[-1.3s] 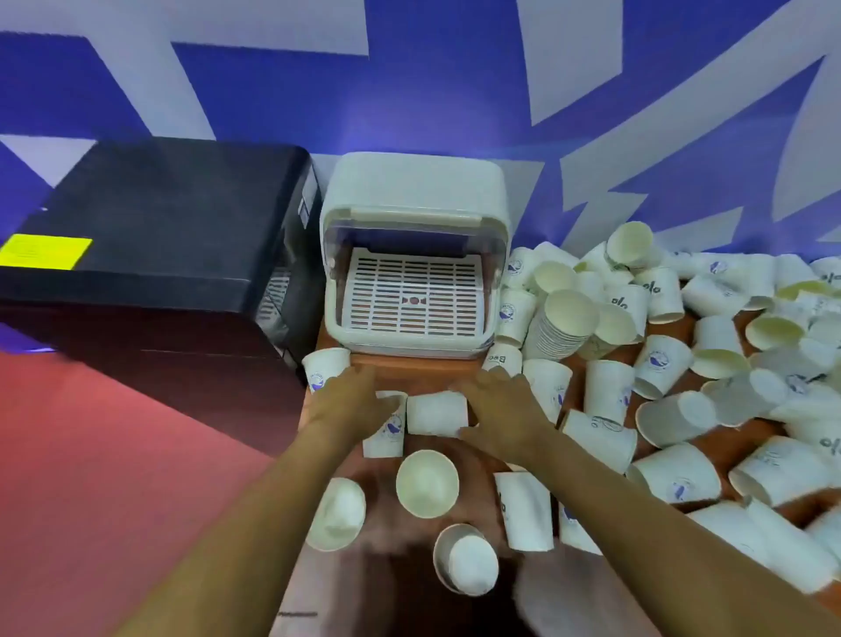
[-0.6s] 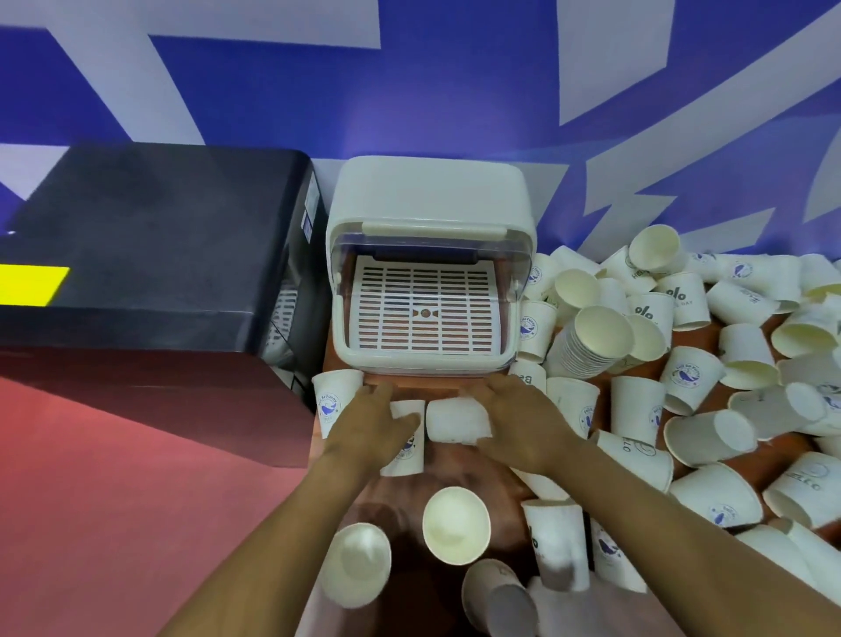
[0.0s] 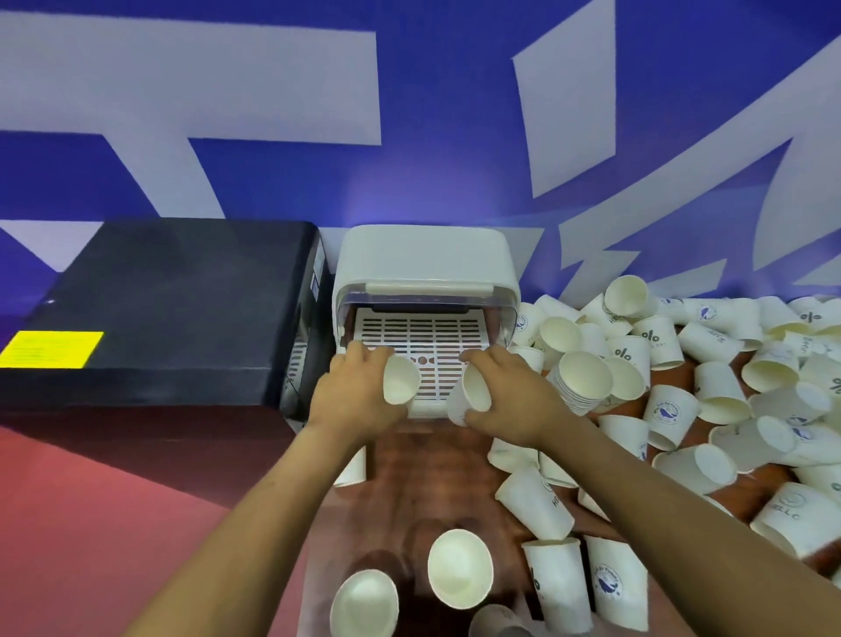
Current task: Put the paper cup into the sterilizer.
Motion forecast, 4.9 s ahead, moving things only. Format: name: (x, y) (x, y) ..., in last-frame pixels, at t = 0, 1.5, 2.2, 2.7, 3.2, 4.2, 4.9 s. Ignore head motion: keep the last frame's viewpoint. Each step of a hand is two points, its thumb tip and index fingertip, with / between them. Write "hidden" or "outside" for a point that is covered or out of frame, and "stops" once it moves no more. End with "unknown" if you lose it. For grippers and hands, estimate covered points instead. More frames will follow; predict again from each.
white paper cup: (399, 380) (384, 371) (370, 378) (370, 378) (370, 378) (370, 378) hidden
white paper cup: (469, 393) (417, 373) stops
white paper cup: (364, 605) (364, 605) (364, 605) (364, 605) (376, 609) (392, 455) (400, 370)
white paper cup: (460, 567) (460, 567) (460, 567) (460, 567) (452, 563) (453, 459) (455, 387)
left hand: (408, 399)/(391, 346) (395, 381)/(381, 336) (392, 474)/(380, 429) (390, 539)/(379, 490) outside/(378, 570) (401, 480)/(391, 406) (409, 383)/(399, 324)
right hand: (459, 411)/(460, 348) (405, 393)/(414, 341) (437, 476)/(436, 447) (435, 543)/(437, 508) outside/(437, 551) (435, 492)/(456, 427) (432, 395)/(459, 349)

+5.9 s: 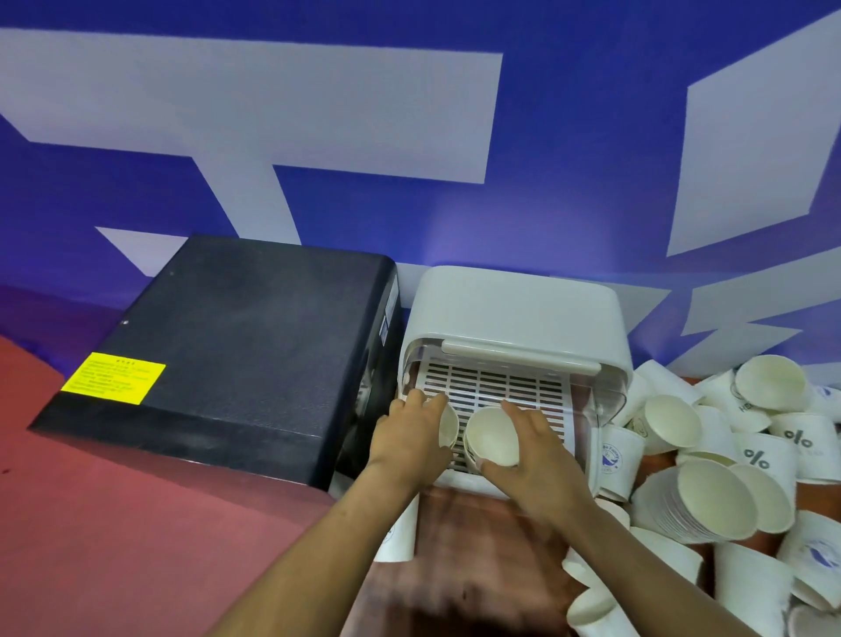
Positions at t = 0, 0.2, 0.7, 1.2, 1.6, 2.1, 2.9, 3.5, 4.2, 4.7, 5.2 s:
white paper cup: (447, 426) (448, 429) (445, 433) (430, 433) (430, 433) (430, 433) (430, 433) (430, 433) hidden hidden hidden
paper cup with cartoon drawing: outside outside outside outside outside outside outside (460, 590) (429, 451) (432, 408) (438, 417)
white paper cup: outside outside outside outside outside outside outside outside (526, 482) (506, 426) (497, 429)
left hand: (449, 444)/(444, 390) (446, 446)/(446, 393) (455, 466)/(459, 401) (513, 595)/(519, 519) outside outside outside outside/(439, 518) (447, 486)/(411, 400) (453, 437)/(416, 382) (451, 443)/(419, 391)
right hand: (476, 456)/(502, 394) (470, 462)/(498, 400) (496, 482)/(510, 421) (607, 617)/(610, 564) outside/(652, 633) outside outside outside/(622, 576) (504, 525)/(531, 444) (483, 456)/(520, 389) (475, 458)/(513, 394)

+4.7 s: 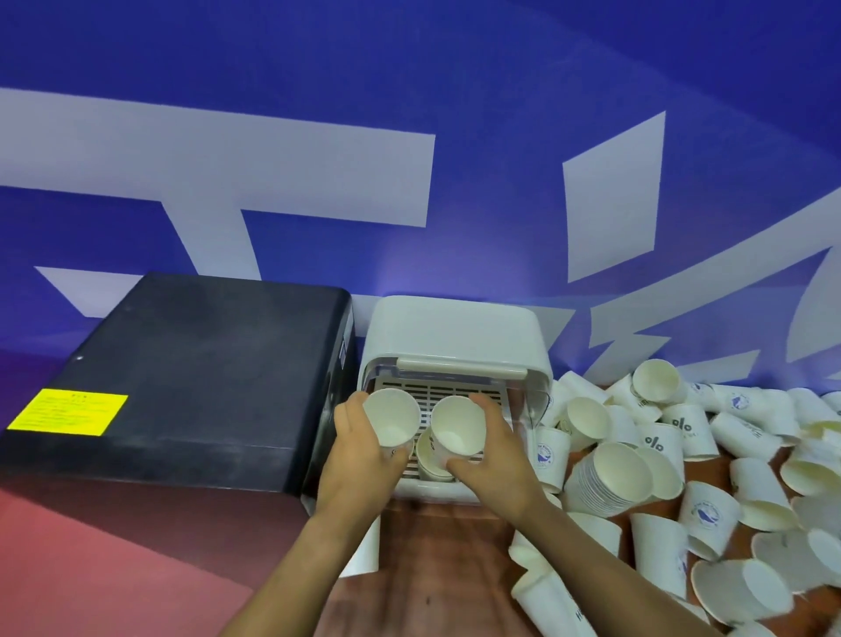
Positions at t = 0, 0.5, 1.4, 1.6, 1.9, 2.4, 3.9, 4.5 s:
paper cup with cartoon drawing: (392, 418) (396, 430) (390, 445) (390, 445) (390, 445) (390, 445) (390, 445) hidden
white paper cup: (456, 428) (449, 435) (442, 452) stops
paper cup with blue logo: (363, 552) (363, 552) (365, 529) (362, 526) (373, 542) (436, 571) (476, 565) (402, 476)
paper cup with HELLO smiley: (552, 604) (552, 604) (552, 604) (552, 604) (552, 604) (540, 601) (542, 567) (482, 490)
left hand: (412, 440)/(376, 395) (409, 452)/(377, 407) (386, 545)/(372, 493) (394, 558)/(371, 495) (396, 584)/(385, 521) (463, 598)/(442, 556) (501, 589)/(462, 497) (410, 502)/(396, 427)
right hand: (438, 456)/(465, 395) (431, 461)/(460, 403) (484, 520)/(493, 469) (517, 551)/(522, 503) (555, 605)/(562, 554) (547, 627)/(549, 552) (546, 578)/(554, 514) (473, 514)/(501, 427)

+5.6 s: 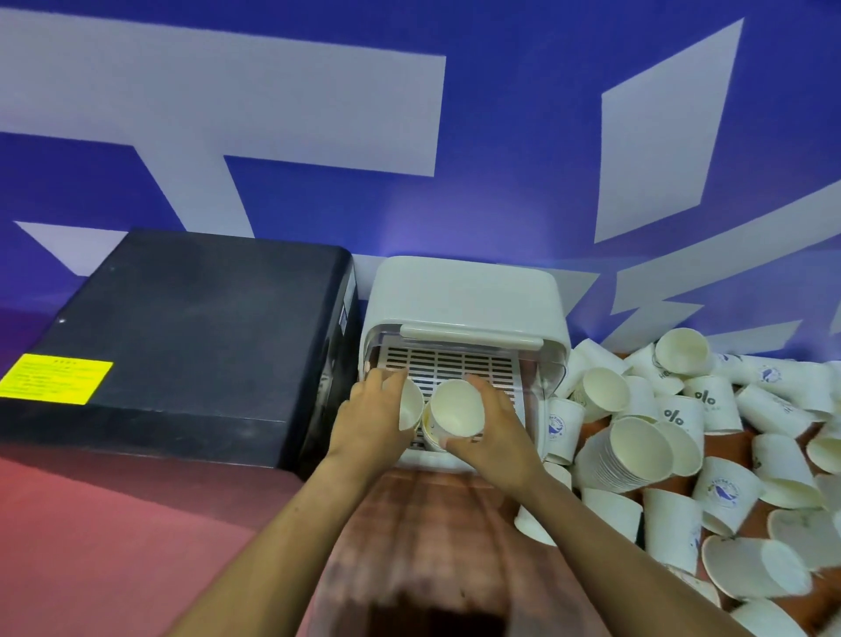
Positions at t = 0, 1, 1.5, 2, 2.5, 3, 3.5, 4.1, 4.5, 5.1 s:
paper cup with blue logo: (409, 405) (393, 412) (393, 412) (393, 412) (393, 412) (393, 412) (393, 412) hidden hidden hidden
paper cup with black lettering: (539, 519) (539, 519) (539, 519) (560, 493) (561, 500) (554, 516) (472, 517) (402, 429) (401, 400) (402, 410)
white paper cup: (611, 515) (611, 515) (611, 531) (610, 529) (615, 540) (645, 563) (566, 544) (489, 455) (457, 410) (451, 419)
left hand: (415, 423)/(403, 365) (524, 530)/(513, 479) (558, 529)/(529, 486) (586, 528)/(531, 474) (586, 538)/(536, 477) (571, 542)/(524, 461) (494, 526)/(466, 447) (426, 456)/(411, 380) (424, 416)/(409, 350) (421, 426)/(408, 370)
right hand: (436, 439)/(464, 375) (565, 534)/(561, 516) (617, 526)/(628, 496) (617, 515)/(629, 503) (621, 525)/(636, 530) (645, 538)/(667, 533) (566, 537)/(567, 495) (469, 490)/(502, 422) (439, 435)/(466, 378) (435, 454)/(461, 392)

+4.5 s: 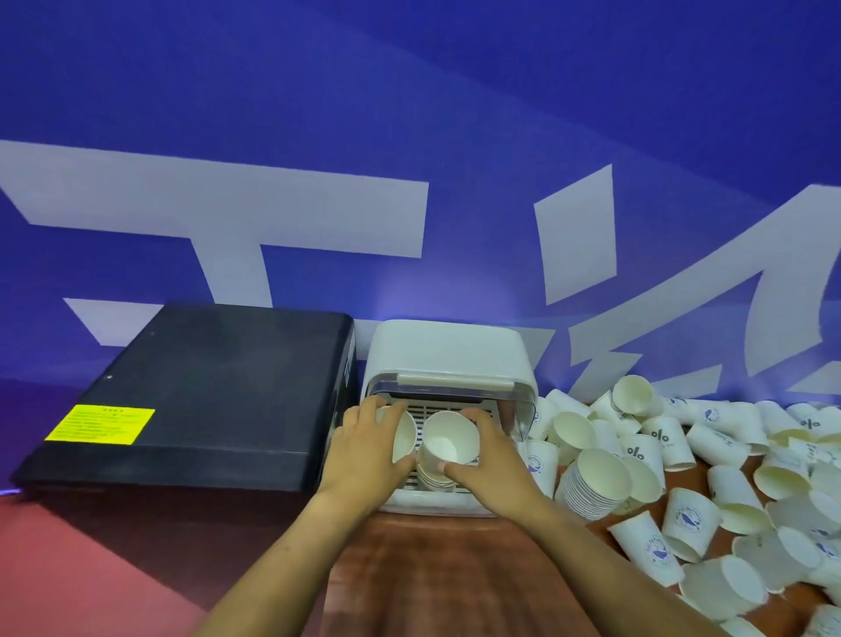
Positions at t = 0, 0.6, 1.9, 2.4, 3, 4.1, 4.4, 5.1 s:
paper cup with black lettering: (401, 435) (400, 451) (390, 453) (390, 453) (390, 453) (390, 453) (390, 453) hidden
paper cup with HELLO smiley: (676, 629) (676, 629) (676, 629) (705, 631) (701, 623) (461, 518) (412, 498) (398, 435)
paper cup with blue logo: outside outside outside outside outside (536, 532) (477, 511) (450, 442)
left hand: (421, 446)/(407, 391) (417, 463)/(404, 415) (632, 625)/(614, 558) outside/(684, 574) outside/(682, 572) (491, 561)/(445, 484) (433, 525)/(403, 452) (422, 452)/(384, 399)
right hand: (434, 463)/(454, 414) (430, 488)/(450, 434) (710, 629)/(690, 585) outside/(725, 627) outside/(736, 616) (541, 558)/(542, 488) (477, 529)/(477, 459) (448, 458)/(451, 408)

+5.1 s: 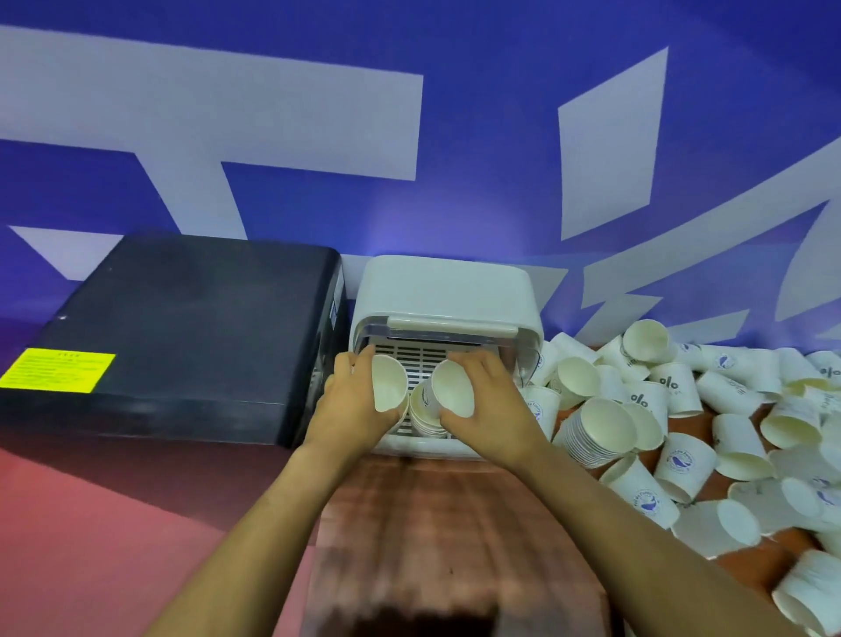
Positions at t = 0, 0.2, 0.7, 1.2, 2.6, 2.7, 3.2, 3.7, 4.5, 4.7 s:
paper cup with blue logo: (444, 391) (437, 394) (434, 406) (431, 402) (431, 402) (431, 402) (431, 402) (431, 402) (431, 402) hidden
paper cup with blue logo: outside outside outside outside outside outside (622, 547) (448, 472) (387, 380) (389, 386)
paper cup with HELLO smiley: hidden hidden hidden hidden outside outside (697, 573) (533, 495) (451, 388) (443, 393)
left hand: (412, 402)/(372, 344) (409, 404)/(374, 352) (411, 426)/(374, 363) (464, 491)/(466, 449) (707, 636)/(647, 581) (706, 631)/(649, 572) (652, 578)/(608, 498) (471, 501)/(437, 430) (403, 393)/(380, 339) (403, 401)/(383, 349)
right hand: (440, 409)/(446, 355) (429, 407)/(436, 357) (427, 424)/(434, 371) (518, 502)/(518, 478) outside/(751, 619) outside/(749, 605) (746, 617)/(711, 523) (531, 518)/(536, 450) (433, 406)/(445, 347) (427, 406)/(436, 354)

